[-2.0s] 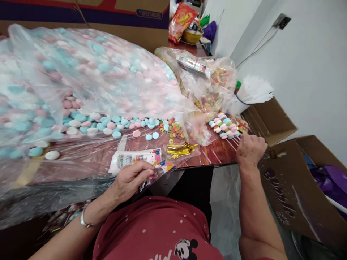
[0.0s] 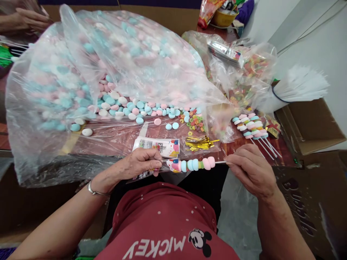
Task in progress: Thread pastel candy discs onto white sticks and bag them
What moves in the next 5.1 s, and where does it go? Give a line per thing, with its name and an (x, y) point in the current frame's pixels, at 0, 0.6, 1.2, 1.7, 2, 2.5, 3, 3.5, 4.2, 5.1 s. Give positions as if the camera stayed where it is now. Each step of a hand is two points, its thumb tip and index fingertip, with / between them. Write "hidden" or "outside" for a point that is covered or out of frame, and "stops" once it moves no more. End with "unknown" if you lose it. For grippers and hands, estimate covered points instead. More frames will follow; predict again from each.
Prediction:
clear printed candy bag: (157, 169) (157, 173) (158, 172) (157, 178) (160, 180) (161, 179) (158, 189) (159, 193) (174, 179) (178, 160)
pastel candy skewer: (195, 165) (191, 164) (189, 165) (186, 170) (184, 172) (183, 169) (183, 176) (176, 181) (174, 179) (178, 160)
left hand: (163, 164)/(157, 170) (162, 169)/(157, 174) (161, 167)/(156, 172) (161, 173)/(155, 179) (164, 176)/(159, 181) (162, 175)/(159, 178) (171, 192)/(168, 188) (184, 189)/(181, 184) (180, 189)/(176, 181) (179, 153)/(178, 160)
right hand: (227, 161)/(222, 162) (223, 158)/(220, 163) (219, 159)/(216, 165) (214, 163)/(212, 168) (211, 163)/(209, 168) (211, 161)/(210, 167) (207, 166)/(208, 171) (189, 174)/(193, 179) (179, 174)/(185, 180) (174, 167)/(177, 154)

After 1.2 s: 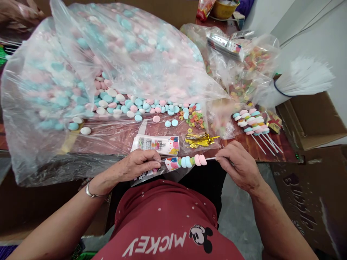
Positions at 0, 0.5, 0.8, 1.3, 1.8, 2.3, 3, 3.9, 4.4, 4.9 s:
clear printed candy bag: (158, 170) (157, 176) (160, 178) (161, 176) (158, 186) (160, 190) (174, 176) (178, 157) (179, 168) (163, 187)
pastel candy skewer: (189, 162) (186, 167) (185, 169) (184, 166) (183, 173) (176, 178) (174, 176) (178, 157) (179, 168) (163, 187)
left hand: (161, 164)/(157, 170) (161, 171)/(156, 177) (164, 174)/(159, 178) (163, 172)/(159, 176) (172, 189)/(168, 186) (184, 186)/(181, 181) (181, 186)/(177, 178) (179, 150)/(178, 157) (185, 150)/(180, 158) (180, 171)/(181, 179)
right hand: (219, 156)/(217, 161) (214, 159)/(213, 164) (211, 159)/(210, 165) (211, 158)/(210, 163) (207, 163)/(208, 167) (189, 171)/(193, 176) (179, 172)/(186, 177) (174, 164)/(176, 151) (187, 154)/(188, 150) (183, 166)/(177, 170)

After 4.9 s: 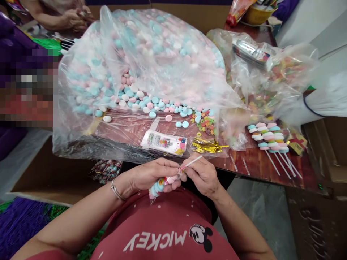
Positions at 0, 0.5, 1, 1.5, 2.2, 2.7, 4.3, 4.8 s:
clear printed candy bag: (163, 183) (161, 192) (167, 185) (172, 178) (177, 175) (171, 178) (132, 154) hidden
pastel candy skewer: (163, 183) (161, 192) (167, 185) (172, 178) (177, 175) (171, 178) (132, 154) hidden
gold twist tie: hidden hidden hidden hidden (193, 157) (186, 159) hidden hidden
left hand: (182, 172)/(182, 180) (187, 183)/(173, 189) (184, 182)/(185, 188) (183, 168)/(180, 175) (193, 159)/(185, 159) (188, 161)/(182, 162) (122, 173)/(122, 193) unknown
right hand: (186, 168)/(179, 171) (186, 187)/(179, 174) (191, 182)/(193, 187) (226, 148)/(224, 152) (199, 159)/(191, 158) (188, 168)/(183, 166) (137, 159)/(133, 164) (174, 142)/(174, 141)

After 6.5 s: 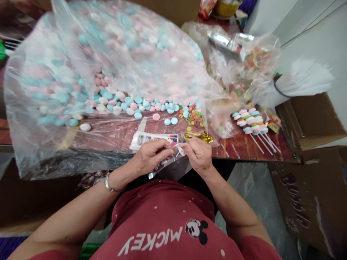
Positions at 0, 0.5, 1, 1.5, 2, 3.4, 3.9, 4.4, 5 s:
clear printed candy bag: (167, 159) (169, 151) (170, 152) (170, 150) (163, 148) (152, 152) (157, 149) (165, 144) (149, 100)
pastel candy skewer: hidden hidden (258, 130) (252, 131) (207, 136) (178, 138) (175, 144) (173, 144) (175, 115)
left hand: (173, 152)/(171, 155) (167, 147)/(169, 150) (172, 148)/(172, 152) (173, 143)/(173, 152) (167, 143)/(166, 151) (161, 146)/(163, 148) (172, 154)/(176, 144) (170, 149)/(180, 136) (157, 121)/(150, 115)
right hand: (182, 145)/(189, 157) (206, 146)/(209, 135) (264, 140)/(262, 140) (279, 146)/(277, 142) (239, 139)/(234, 135) (207, 131)/(202, 133) (191, 135)/(194, 143) (189, 140)/(191, 149) (197, 131)/(190, 135)

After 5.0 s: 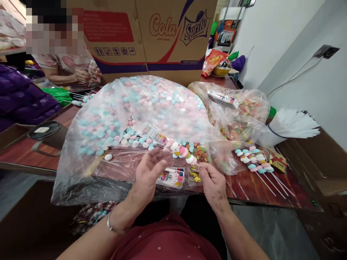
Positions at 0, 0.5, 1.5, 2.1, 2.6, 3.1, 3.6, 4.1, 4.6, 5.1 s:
clear printed candy bag: (162, 139) (155, 145) (154, 147) (151, 147) (157, 149) (162, 152) (151, 147) (148, 147) (155, 153) (166, 156)
pastel candy skewer: (182, 152) (166, 158) (163, 157) (162, 159) (166, 159) (167, 161) (161, 161) (159, 164) (162, 162) (167, 158)
left hand: (168, 160)/(162, 153) (163, 133)/(160, 138) (166, 138)/(166, 145) (157, 133)/(156, 143) (163, 135)/(162, 141) (172, 147)/(170, 149) (157, 132)/(154, 141) (149, 129)/(150, 137) (160, 136)/(159, 144) (169, 154)/(170, 153)
right hand: (200, 167)/(194, 171) (183, 176)/(178, 182) (180, 175)/(175, 181) (180, 180)/(175, 176) (180, 176)/(179, 185) (179, 182)/(175, 182) (178, 184)/(173, 190) (174, 186)/(171, 196) (176, 181)/(173, 187) (177, 170)/(178, 180)

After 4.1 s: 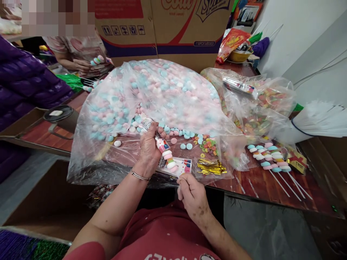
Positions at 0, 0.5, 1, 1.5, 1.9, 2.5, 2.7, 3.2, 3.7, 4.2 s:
clear printed candy bag: (156, 136) (164, 143) (174, 146) (166, 149) (168, 149) (164, 168) (160, 178) (177, 176) (164, 186) (179, 170)
pastel candy skewer: (166, 154) (170, 153) (176, 149) (166, 149) (168, 149) (164, 168) (160, 178) (177, 176) (164, 186) (179, 170)
left hand: (157, 118)/(158, 126) (169, 125)/(167, 133) (178, 145)/(179, 144) (169, 128)/(162, 138) (179, 139)/(170, 141) (154, 131)/(160, 134) (177, 177)/(172, 174) (182, 173)/(176, 179) (187, 181)/(178, 188) (181, 172)/(179, 178)
right hand: (181, 178)/(178, 187) (183, 172)/(180, 178) (186, 161)/(186, 171) (187, 168)/(183, 173) (183, 164)/(186, 150) (184, 168)/(182, 172) (180, 168)/(180, 172) (184, 169)/(186, 173) (186, 178)/(184, 176) (219, 164)/(212, 165)

